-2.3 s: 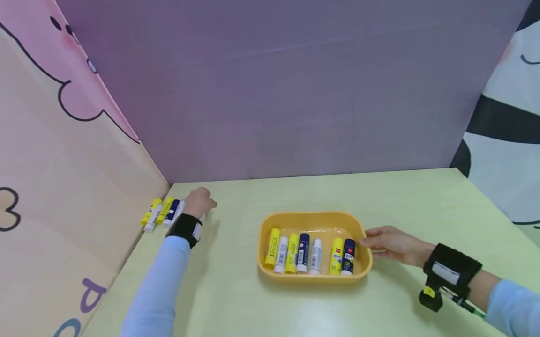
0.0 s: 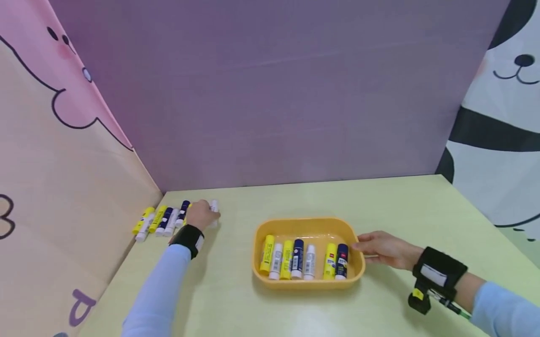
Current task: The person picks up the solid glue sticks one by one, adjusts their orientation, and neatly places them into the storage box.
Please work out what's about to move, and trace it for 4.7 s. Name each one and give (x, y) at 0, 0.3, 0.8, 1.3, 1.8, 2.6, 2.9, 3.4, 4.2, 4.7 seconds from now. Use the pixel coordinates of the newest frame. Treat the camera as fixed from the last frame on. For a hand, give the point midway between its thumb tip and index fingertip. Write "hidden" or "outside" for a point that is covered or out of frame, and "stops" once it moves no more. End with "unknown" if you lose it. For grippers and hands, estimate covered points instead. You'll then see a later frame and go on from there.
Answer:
white glue stick: (214, 213) (225, 217) (247, 221) (267, 244) (276, 254) (288, 256) (292, 255) (302, 256) (297, 260) (297, 260)
left hand: (216, 215) (229, 217) (251, 220) (274, 243) (282, 255) (293, 248) (298, 247) (305, 246) (285, 238) unknown

